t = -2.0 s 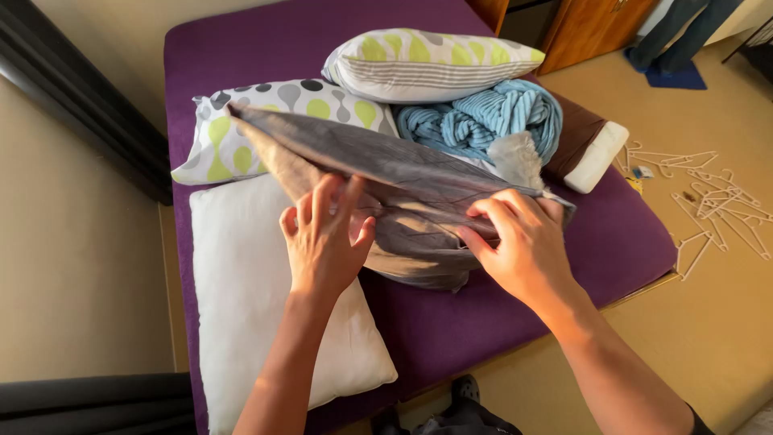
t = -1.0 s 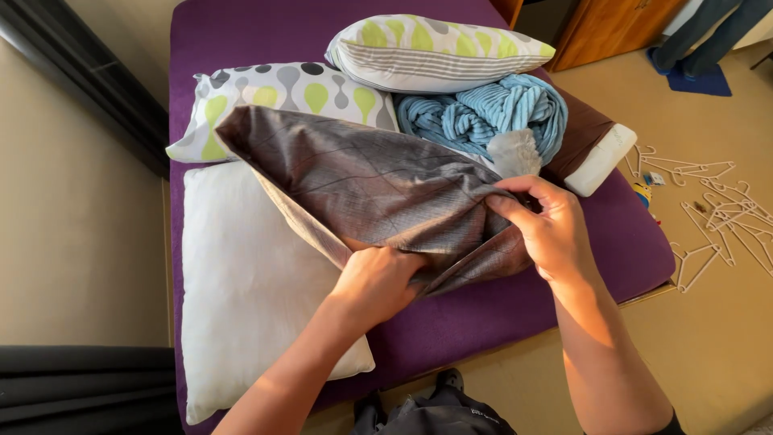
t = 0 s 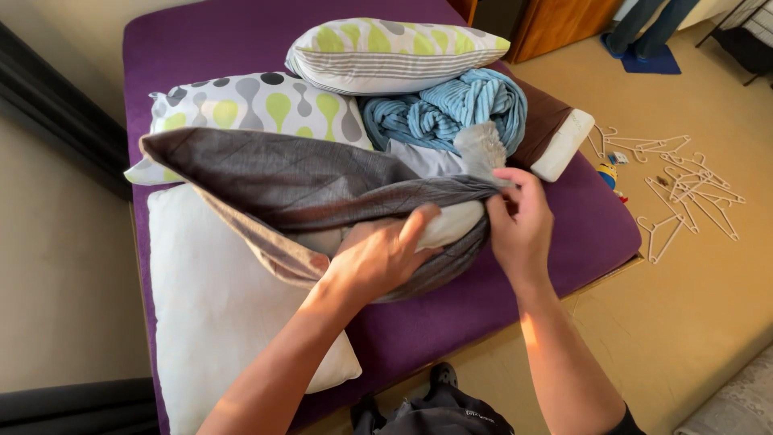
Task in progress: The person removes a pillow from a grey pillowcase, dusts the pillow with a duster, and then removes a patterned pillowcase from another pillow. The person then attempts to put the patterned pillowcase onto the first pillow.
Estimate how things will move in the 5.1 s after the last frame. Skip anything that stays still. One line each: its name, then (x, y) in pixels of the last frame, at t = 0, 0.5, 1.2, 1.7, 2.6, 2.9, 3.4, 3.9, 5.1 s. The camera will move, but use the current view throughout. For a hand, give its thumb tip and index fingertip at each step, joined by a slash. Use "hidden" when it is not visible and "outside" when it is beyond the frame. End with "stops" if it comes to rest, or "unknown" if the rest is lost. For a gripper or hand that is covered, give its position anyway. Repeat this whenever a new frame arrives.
grey pillowcase: (326, 187) (339, 167) (358, 164) (350, 253) (373, 299) (339, 308) (381, 279) (369, 211) (379, 268)
cream pillow: (441, 225) (402, 227) (408, 210) (373, 200) (355, 224) (276, 227) (256, 229) (246, 260) (258, 318)
left hand: (433, 253)/(425, 208) (317, 218)/(324, 202) (293, 129)/(272, 93) (277, 184)/(282, 174) (267, 270)/(243, 244) (359, 270)/(336, 191) (408, 234)/(360, 207) (321, 238)/(288, 257) (236, 388)/(237, 399)
right hand: (501, 192)/(507, 172) (492, 207)/(495, 190) (345, 212)/(362, 190) (408, 259)/(416, 221) (394, 201)/(402, 183) (351, 253)/(343, 219) (445, 219)/(430, 213) (405, 239)/(402, 246) (362, 236)/(361, 245)

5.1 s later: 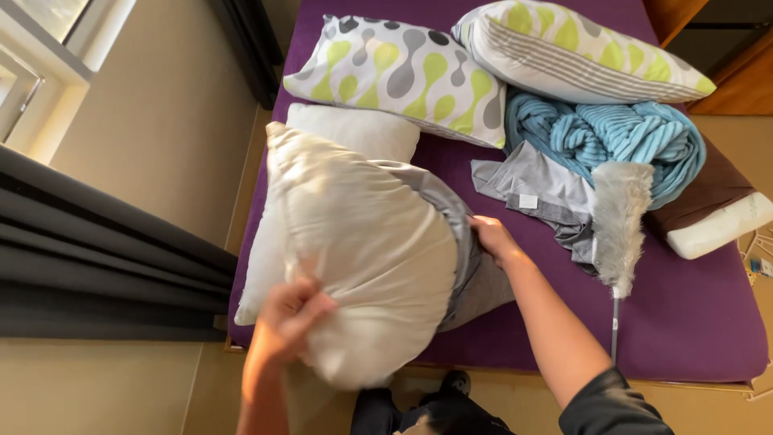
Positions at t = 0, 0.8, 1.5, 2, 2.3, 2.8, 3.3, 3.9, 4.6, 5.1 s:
grey pillowcase: (469, 260) (467, 242) (495, 253) (492, 268) (515, 244) (503, 225) (520, 230) (559, 288) (615, 257) (513, 247)
cream pillow: (368, 254) (346, 271) (358, 248) (343, 243) (396, 239) (401, 205) (411, 218) (412, 230) (448, 205) (393, 229)
left hand: (329, 304)/(323, 312) (285, 244)/(287, 218) (257, 248)/(261, 234) (185, 197)/(192, 200) (316, 254)/(300, 228) (367, 235)/(364, 234) (408, 282)/(401, 267) (257, 184)/(281, 182) (356, 126)/(324, 127) (315, 281)/(302, 279)
right hand: (468, 223)/(461, 230) (460, 175)/(454, 189) (517, 222)/(506, 237) (551, 229)/(536, 236) (469, 255)/(495, 244) (424, 283)/(441, 279) (469, 245)/(477, 257) (557, 257)/(555, 269) (607, 203)/(614, 199) (431, 307)/(459, 298)

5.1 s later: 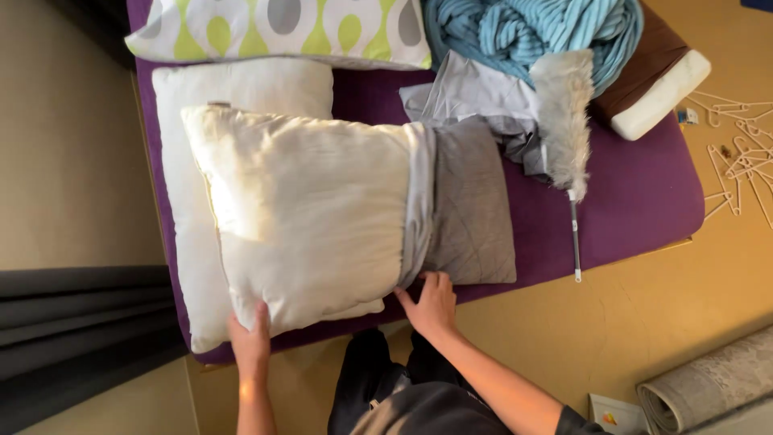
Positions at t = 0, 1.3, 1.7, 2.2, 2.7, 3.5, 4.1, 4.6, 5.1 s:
grey pillowcase: (461, 203) (495, 224) (541, 221) (478, 215) (504, 214) (585, 213) (500, 101) stops
cream pillow: (332, 215) (331, 218) (294, 194) (341, 227) (347, 203) (342, 226) (295, 242) (339, 205) (336, 142)
fluffy grey duster: (565, 133) (565, 133) (565, 133) (565, 133) (565, 133) (565, 133) (565, 133) (698, 135) (598, 210)
left hand: (263, 303)/(250, 301) (323, 303)/(347, 288) (352, 243)/(347, 217) (387, 270)/(368, 237) (375, 233)/(370, 233) (322, 281)/(315, 258) (377, 347)/(385, 332) (445, 227)/(421, 225) (401, 269)/(399, 264)
right hand: (395, 290)/(421, 271) (496, 227)/(490, 210) (556, 131)/(583, 99) (433, 283)/(458, 263) (537, 237)/(529, 242) (680, 136)/(669, 138) (560, 230)/(570, 221) (605, 192)/(598, 209) (538, 281)/(526, 273)

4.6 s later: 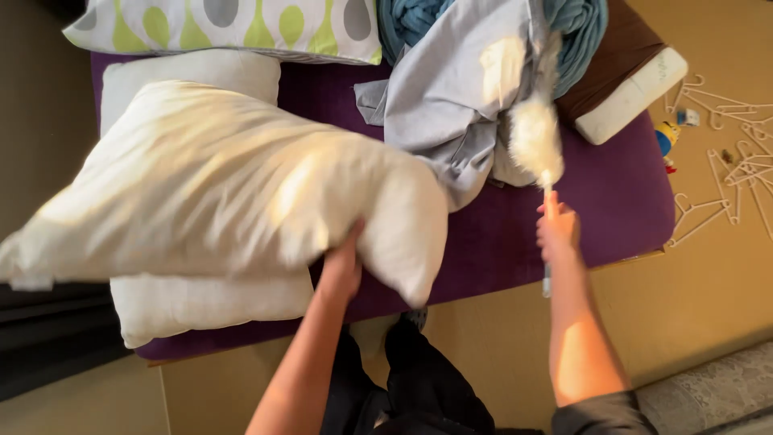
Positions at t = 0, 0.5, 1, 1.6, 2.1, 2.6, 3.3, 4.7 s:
cream pillow: (248, 193) (244, 126) (271, 115) (222, 206) (245, 213) (262, 205) (262, 225) (283, 224)
fluffy grey duster: (536, 139) (368, 184) (159, 255) (359, 265) (276, 252) (220, 267) (330, 231) (375, 182)
left hand: (361, 223)/(348, 218) (311, 264)/(315, 259) (168, 174)/(179, 175) (122, 273)/(161, 255) (143, 288)/(181, 283) (153, 289)/(171, 273) (171, 297)/(196, 298) (201, 304)/(199, 307)
right hand: (549, 193)/(542, 211) (450, 286)/(441, 277) (299, 303)/(308, 295) (429, 289)/(434, 292) (380, 292)/(384, 297) (333, 296)/(337, 299) (412, 263)/(416, 270) (471, 202)/(476, 216)

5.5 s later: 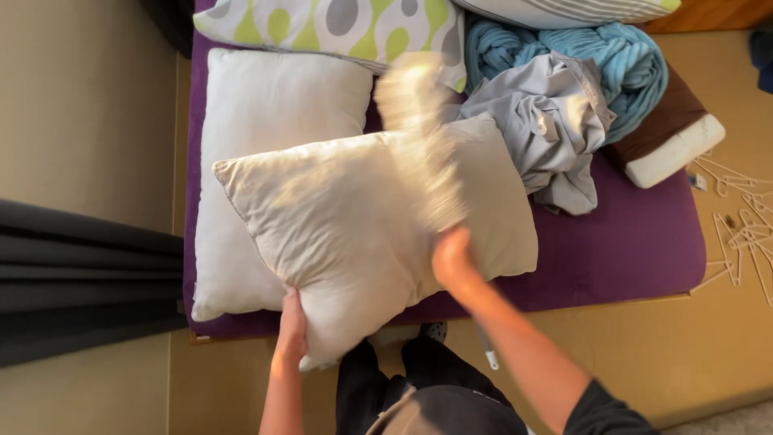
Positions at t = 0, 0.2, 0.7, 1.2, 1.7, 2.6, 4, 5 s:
cream pillow: (374, 230) (384, 207) (364, 226) (370, 235) (375, 233) (392, 196) (398, 216) (384, 220)
fluffy grey duster: (425, 157) (230, 296) (248, 352) (282, 247) (444, 145) (327, 321) (334, 205) (668, 191)
left hand: (290, 288)/(298, 288) (298, 266)/(318, 262) (287, 286)/(305, 287) (298, 302)/(287, 279) (302, 350)/(299, 335) (309, 325)/(309, 301) (412, 288)/(392, 255) (406, 307)/(361, 266)
right hand: (453, 228)/(458, 228) (368, 296)/(364, 282) (362, 318)/(363, 310) (369, 246)/(375, 242) (446, 204)/(452, 220) (433, 317)/(434, 311) (449, 282)/(453, 263) (604, 258)/(593, 269)

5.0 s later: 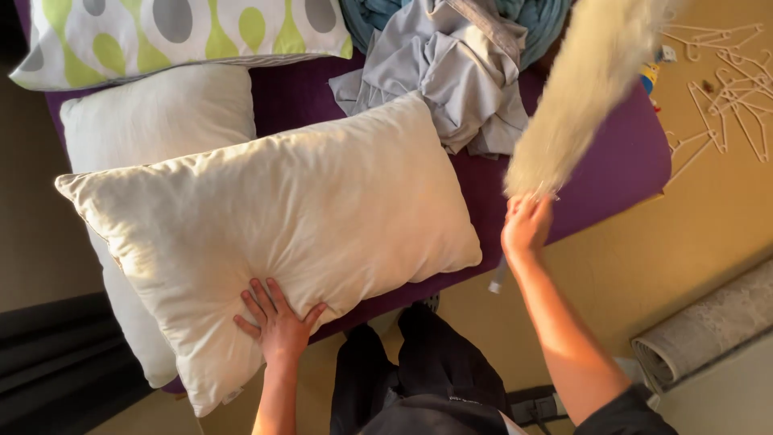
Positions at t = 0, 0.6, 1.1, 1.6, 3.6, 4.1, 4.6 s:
cream pillow: (278, 224) (269, 217) (226, 258) (267, 254) hidden hidden (84, 161)
fluffy grey duster: (577, 103) (498, 217) (462, 263) (411, 222) (361, 166) (366, 139) (375, 162)
left hand: (326, 306)/(265, 279) (195, 327)/(219, 330) (128, 351)/(168, 322) (161, 368)/(192, 364) unknown
right hand: (527, 194)/(520, 208) (433, 311)/(425, 316) (429, 308)/(431, 310) (408, 267)/(413, 275) (396, 206)/(406, 203) (409, 201)/(412, 176) (395, 169)/(399, 168)

